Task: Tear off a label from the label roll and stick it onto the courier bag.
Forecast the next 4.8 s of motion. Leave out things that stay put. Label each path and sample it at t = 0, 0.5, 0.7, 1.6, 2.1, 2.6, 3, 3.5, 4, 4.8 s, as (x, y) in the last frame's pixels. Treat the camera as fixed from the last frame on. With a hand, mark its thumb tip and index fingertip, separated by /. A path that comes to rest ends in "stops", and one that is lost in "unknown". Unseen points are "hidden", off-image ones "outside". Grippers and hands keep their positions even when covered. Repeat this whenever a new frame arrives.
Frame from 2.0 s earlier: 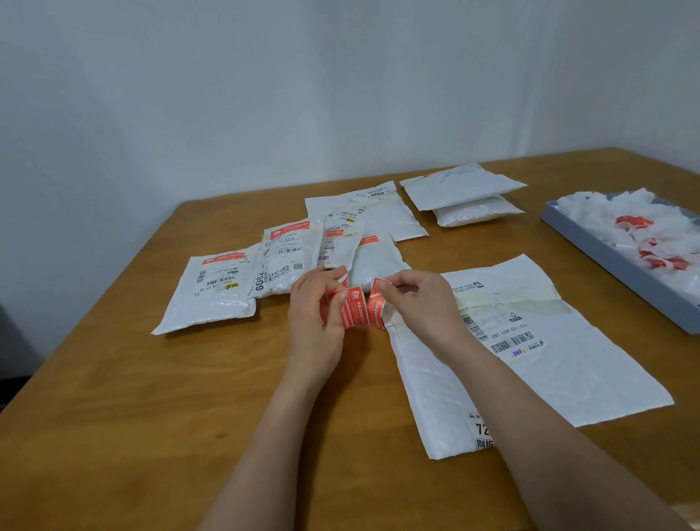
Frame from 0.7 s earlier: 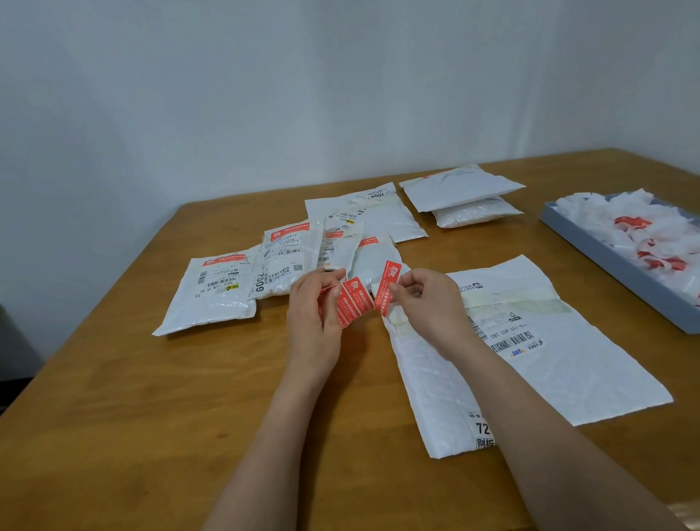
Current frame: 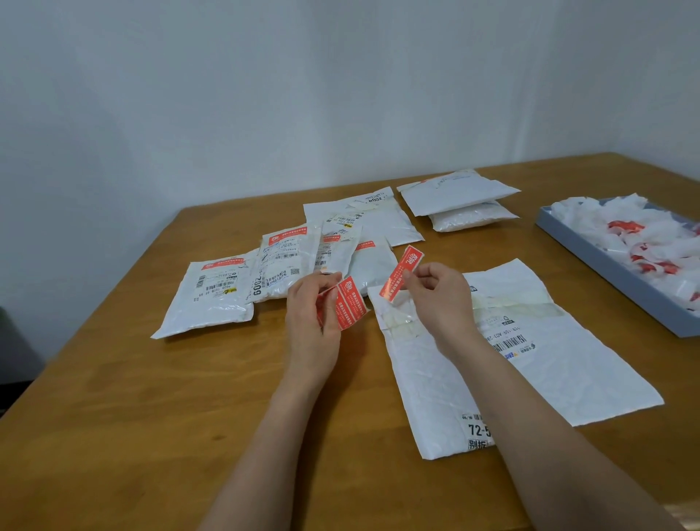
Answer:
red label: (401, 274) (448, 247) (468, 250) (457, 258) (453, 259) (433, 272) (435, 274) (443, 265) (449, 259) (443, 252)
left hand: (335, 290)/(340, 279) (401, 264)/(401, 243) (429, 276)/(424, 261) (432, 278)/(433, 277) (432, 281)/(433, 277) (435, 279)/(441, 278) (439, 279)/(443, 277) (425, 281)/(428, 278) (412, 280)/(414, 276) (420, 260)/(439, 275)
right hand: (404, 269)/(404, 276) (448, 244)/(448, 242) (465, 257)/(466, 257) (465, 256)/(456, 259) (470, 252)/(482, 240) (436, 275)/(433, 270) (439, 273)/(435, 273) (465, 262)/(460, 264) (489, 249)/(482, 249) (456, 269)/(454, 261)

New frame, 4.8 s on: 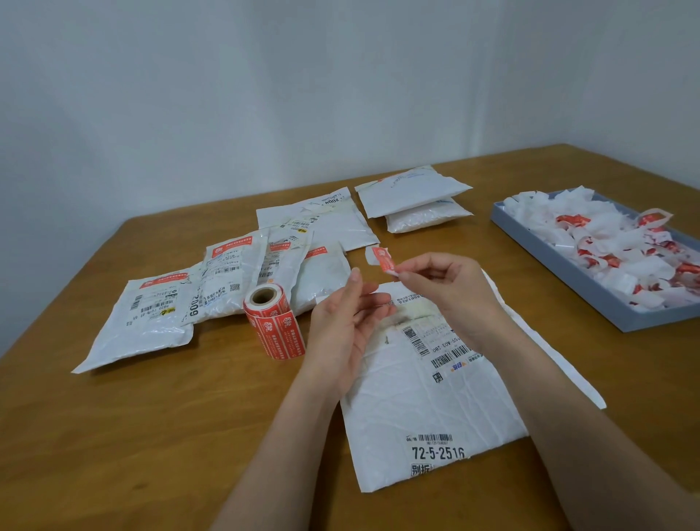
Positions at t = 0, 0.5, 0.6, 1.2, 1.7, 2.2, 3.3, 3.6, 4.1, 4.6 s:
red label: (384, 261) (368, 275) (364, 271) (369, 264) (396, 276) (409, 272) (496, 234) (611, 217) (685, 201) (440, 248)
white label backing paper: hidden hidden hidden hidden hidden (394, 295) (472, 284) (553, 266) hidden hidden
left hand: (359, 271)/(382, 285) (376, 289)/(377, 291) (375, 288)/(375, 291) (382, 288)/(382, 287) (388, 295)/(379, 283) (382, 301)/(380, 301) (465, 280)/(465, 278) (472, 282)/(486, 272) (467, 284)/(482, 275) (411, 263)/(422, 269)
right hand: (399, 277)/(396, 270) (386, 294)/(386, 277) (382, 290)/(386, 268) (392, 277)/(391, 286) (410, 266)/(401, 289) (433, 251)/(428, 268) (471, 281)/(486, 248) (560, 257)/(587, 227) (614, 254)/(645, 217) (460, 230)/(451, 258)

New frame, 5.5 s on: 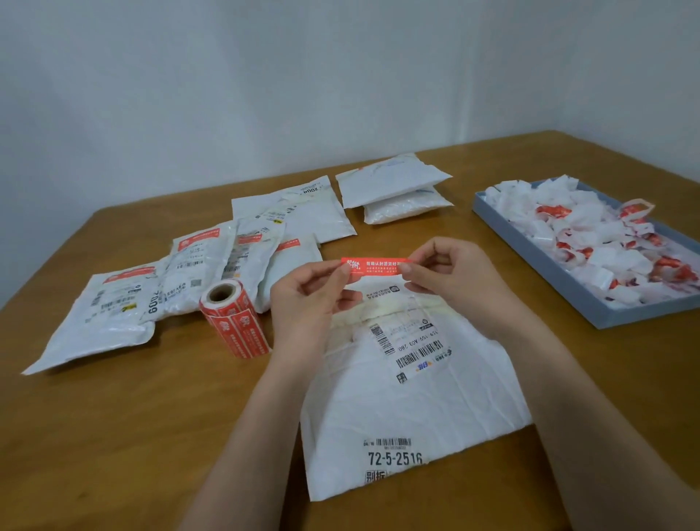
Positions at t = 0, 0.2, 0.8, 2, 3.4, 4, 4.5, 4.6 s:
red label: (376, 266) (377, 270) (381, 298) (381, 314) (382, 317) (387, 316) (379, 318) (379, 318)
left hand: (347, 267)/(346, 263) (347, 268)/(347, 266) (356, 291)/(355, 302) (356, 307)/(356, 319) (357, 320)/(340, 327) (358, 315)/(353, 317) (345, 349)/(368, 304) (346, 352)/(369, 305)
right hand: (397, 270)/(406, 269) (399, 275)/(406, 271) (399, 282)/(414, 267) (397, 306)/(411, 291) (395, 299)/(406, 279) (420, 298)/(432, 277) (416, 327)/(378, 302) (417, 330)/(376, 301)

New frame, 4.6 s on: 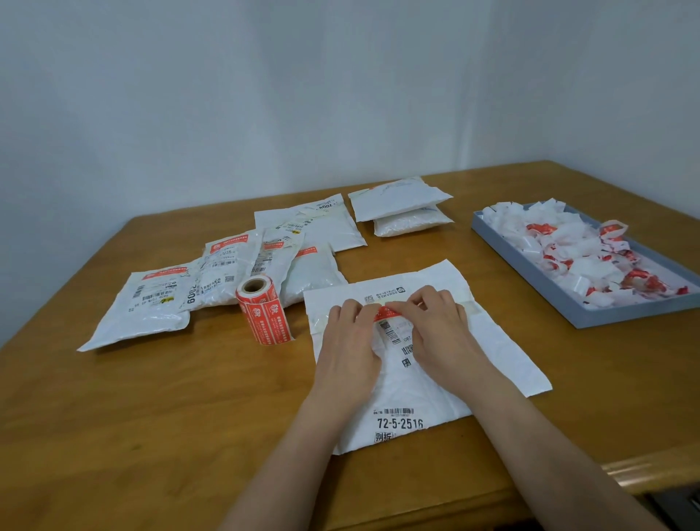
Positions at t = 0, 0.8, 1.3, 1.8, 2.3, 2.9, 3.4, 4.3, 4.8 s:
left hand: (359, 340)/(379, 300) (367, 340)/(379, 300) (364, 335)/(373, 298) (353, 341)/(362, 324) (360, 335)/(372, 308) (357, 350)/(378, 321) (360, 342)/(377, 312) (355, 339)/(365, 312) (368, 342)/(378, 299)
right hand: (421, 323)/(385, 298) (421, 315)/(393, 297) (420, 311)/(407, 295) (429, 312)/(413, 301) (427, 314)/(413, 305) (427, 334)/(388, 308) (417, 330)/(390, 312) (427, 320)/(427, 323) (405, 323)/(397, 298)

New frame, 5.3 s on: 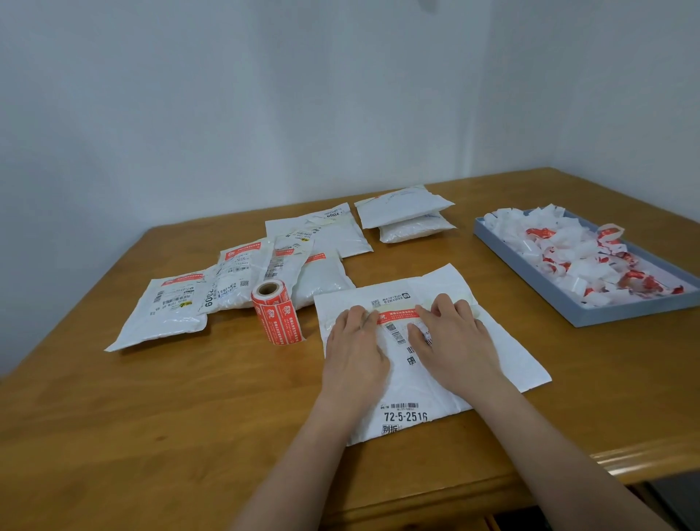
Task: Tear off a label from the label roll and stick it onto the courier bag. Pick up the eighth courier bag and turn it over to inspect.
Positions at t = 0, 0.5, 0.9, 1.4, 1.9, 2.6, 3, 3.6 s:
white courier bag marked 2004: (319, 233) (319, 233) (319, 233) (319, 233) (310, 226) (299, 217) (307, 197) (347, 157)
left hand: (370, 337)/(373, 300) (356, 336)/(364, 306) (331, 255)/(342, 229) (286, 234)/(299, 222) (289, 240)/(301, 232) (283, 239)/(299, 235) (294, 218)/(300, 230) (298, 184)/(310, 196)
right hand: (411, 319)/(417, 302) (430, 310)/(435, 298) (409, 265)/(405, 252) (364, 245)/(360, 233) (348, 262)/(340, 257) (341, 246)/(333, 230) (328, 220)/(327, 190) (342, 179)/(347, 122)

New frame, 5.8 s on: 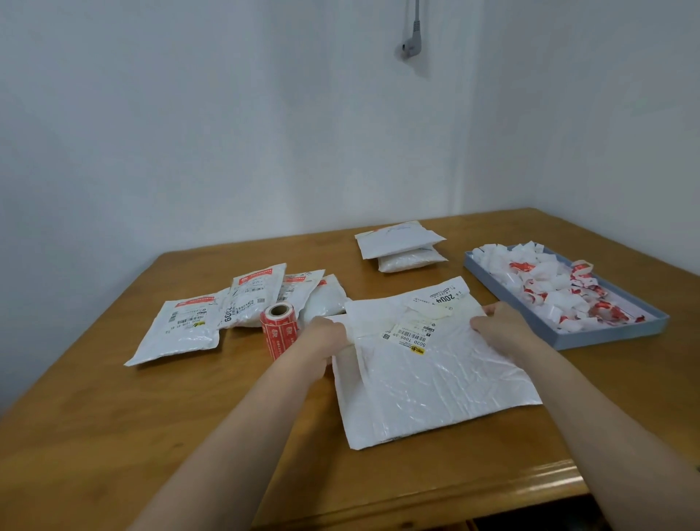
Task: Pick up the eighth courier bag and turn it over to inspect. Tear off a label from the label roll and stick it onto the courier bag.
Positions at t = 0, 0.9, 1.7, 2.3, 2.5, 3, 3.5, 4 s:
red label: hidden hidden (304, 202) (317, 217) (313, 211) (294, 213) (293, 235) (293, 235)
white courier bag marked 72-5-2516: (350, 394) (349, 304) (308, 232) (330, 238) (327, 226) (300, 227) (300, 246) (300, 246)
white courier bag marked 2004: (437, 359) (439, 337) (420, 371) stops
left hand: (343, 338)/(338, 328) (317, 277)/(322, 268) (240, 219)/(252, 213) (277, 234)/(284, 234) (292, 245)/(295, 240) (269, 230)/(248, 222) (272, 249)/(273, 253) (280, 247)/(287, 248)
right hand: (473, 321)/(479, 313) (475, 313)/(484, 304) (433, 283)/(435, 277) (395, 242)/(389, 229) (386, 227)/(381, 214) (347, 235)/(350, 226) (344, 253)/(335, 250) (345, 257)/(336, 253)

